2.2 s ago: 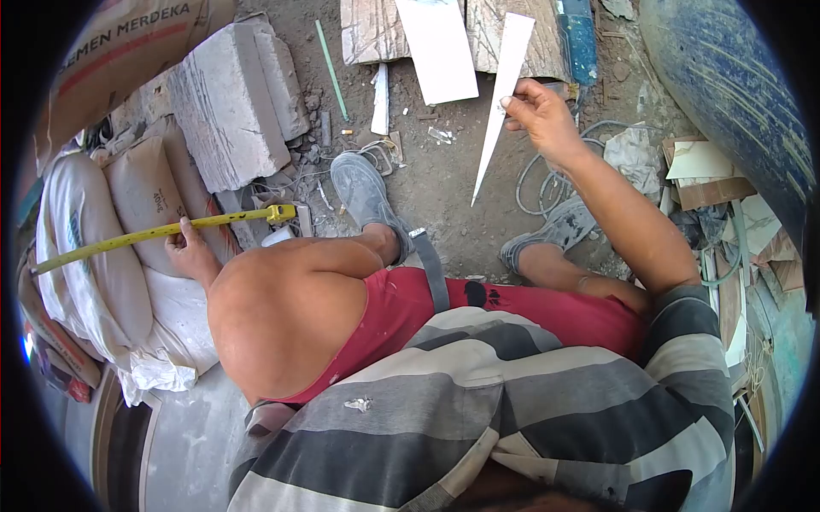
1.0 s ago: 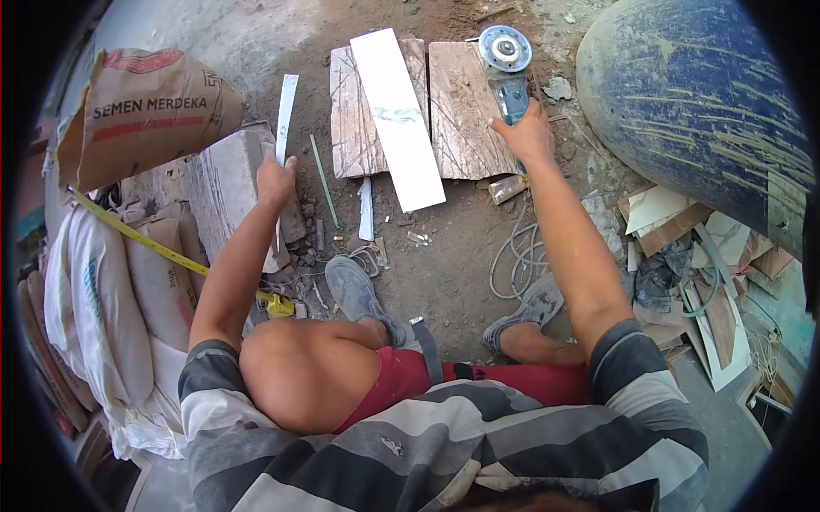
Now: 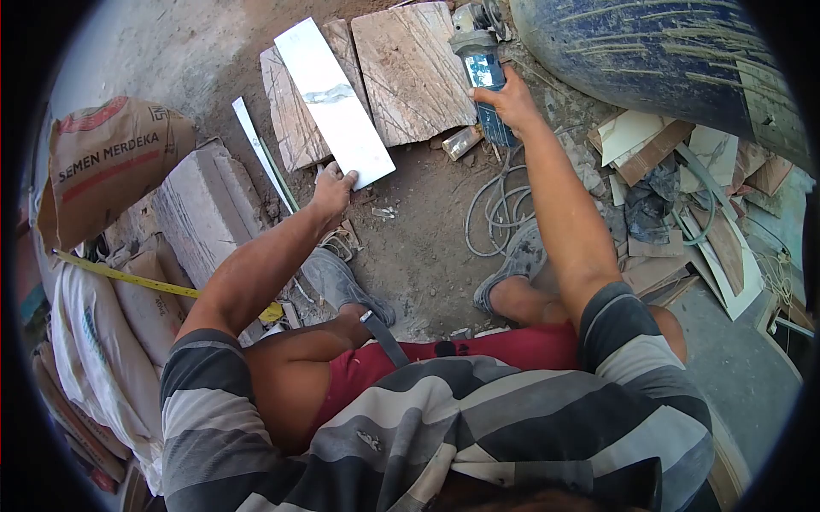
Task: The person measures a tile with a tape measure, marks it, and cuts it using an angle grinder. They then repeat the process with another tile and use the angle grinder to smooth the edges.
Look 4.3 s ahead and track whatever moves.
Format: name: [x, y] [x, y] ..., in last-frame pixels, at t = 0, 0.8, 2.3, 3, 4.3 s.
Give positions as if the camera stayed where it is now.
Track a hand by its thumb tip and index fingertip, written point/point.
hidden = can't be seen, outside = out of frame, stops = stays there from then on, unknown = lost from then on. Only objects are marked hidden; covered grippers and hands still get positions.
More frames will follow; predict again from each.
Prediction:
white rectangular marbled tile: [332, 100] [381, 86] [374, 85] stops
blue angle grinder: [484, 70] [525, 105] [338, 128] [466, 89] [527, 89]
left hand: [357, 170]/[355, 165] [290, 114]/[292, 103] [365, 131]/[359, 127] [202, 146]/[206, 143] [278, 172]/[268, 184]
right hand: [471, 94]/[485, 79] [505, 126]/[523, 108] [350, 170]/[369, 132] [452, 107]/[453, 82] [510, 113]/[522, 84]

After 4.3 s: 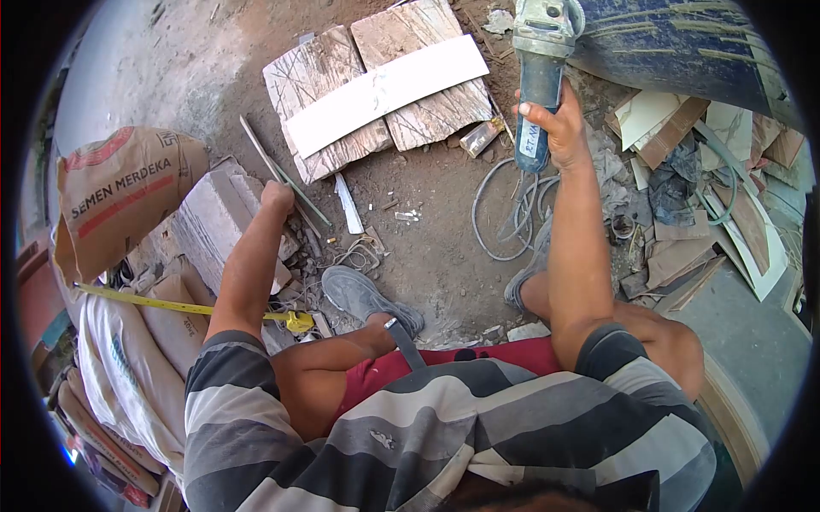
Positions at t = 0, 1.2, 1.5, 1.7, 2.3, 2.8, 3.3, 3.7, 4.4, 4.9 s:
tapered tile offcut: [273, 169] [415, 105] [399, 102] [394, 104] [428, 97] [466, 103] [472, 104] [464, 109] [368, 116] [366, 106]
blue angle grinder: [541, 79] [553, 78] [553, 77] [553, 74] [551, 78] [548, 82] [545, 79] [544, 79] [473, 59] [439, 77]
left hand: [296, 185]/[287, 197] [409, 128]/[401, 130] [393, 123]/[379, 116] [378, 124]/[366, 116] [416, 117]/[423, 130] [467, 120]/[477, 125] [479, 120]/[484, 124] [473, 127]/[477, 129] [374, 118]/[368, 132] [411, 84]/[418, 80]
right hand: [526, 106]/[534, 74] [538, 96]/[544, 71] [537, 96]/[546, 72] [537, 94]/[544, 71] [538, 96]/[541, 73] [533, 99]/[541, 76] [531, 96]/[541, 75] [530, 99]/[542, 74] [466, 99]/[489, 62] [432, 121]/[453, 82]

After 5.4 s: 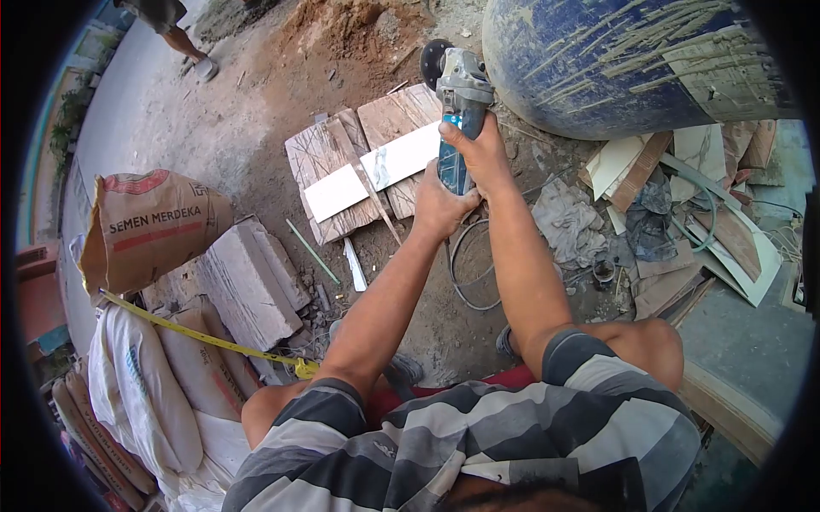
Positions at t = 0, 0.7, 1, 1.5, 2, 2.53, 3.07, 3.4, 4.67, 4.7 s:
blue angle grinder: [460, 118] [489, 138] [496, 140] [481, 151] [469, 148] [450, 135] [450, 128] stops
left hand: [483, 194]/[454, 165] [504, 198]/[470, 184] [521, 210]/[494, 182] [507, 229]/[504, 194] [418, 188]/[393, 142] [419, 169]/[396, 126] stops
right hand: [445, 123]/[461, 112] [482, 118]/[503, 132] [493, 132]/[509, 127] [465, 182]/[471, 160] [464, 181]/[490, 159] [447, 170]/[473, 148] [448, 158]/[469, 141] [453, 156]/[473, 141] [446, 155]/[466, 140] [446, 154]/[466, 140]

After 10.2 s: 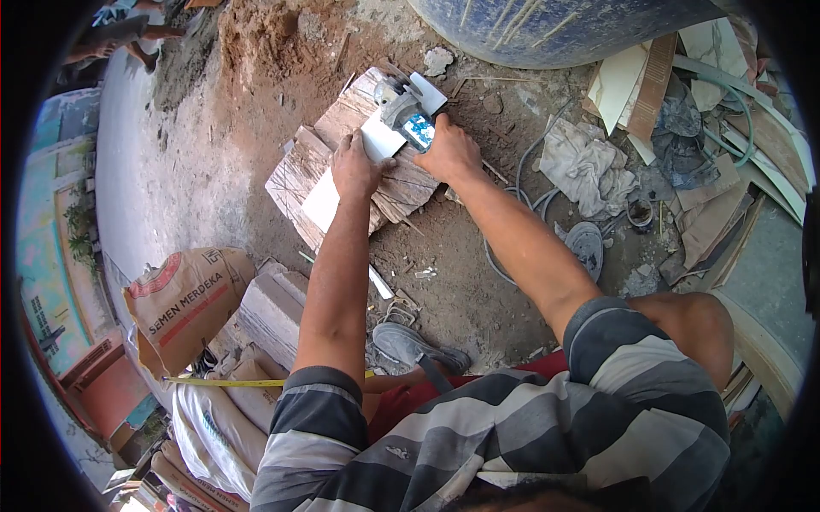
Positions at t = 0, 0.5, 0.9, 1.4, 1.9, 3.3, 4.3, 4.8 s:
blue angle grinder: [415, 127] [418, 129] [422, 133] [429, 137] [434, 141] [434, 135] [405, 116] [404, 115]
right hand: [422, 159]/[445, 127] [426, 161]/[446, 129] [429, 164]/[451, 134] [436, 170]/[456, 139] [441, 174]/[462, 143] [440, 170]/[463, 138] [414, 147]/[432, 118] [413, 147]/[431, 117]

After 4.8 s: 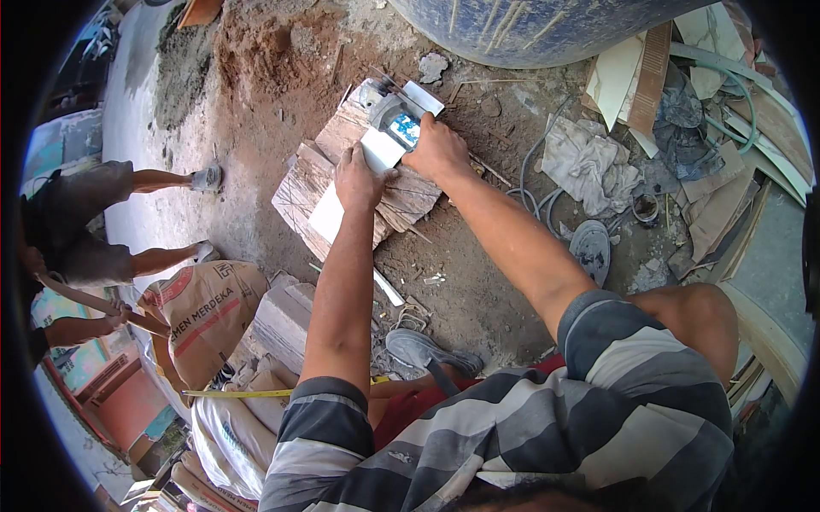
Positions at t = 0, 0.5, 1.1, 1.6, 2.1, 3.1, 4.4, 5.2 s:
blue angle grinder: [401, 125] [401, 125] [403, 126] [407, 129] [410, 131] [423, 141] [434, 150] [438, 152]
right hand: [413, 157]/[429, 126] [413, 156]/[429, 126] [414, 157]/[430, 127] [414, 161]/[434, 130] [416, 166]/[439, 131] [430, 175]/[451, 142] [441, 184]/[463, 152] [447, 185]/[466, 153]

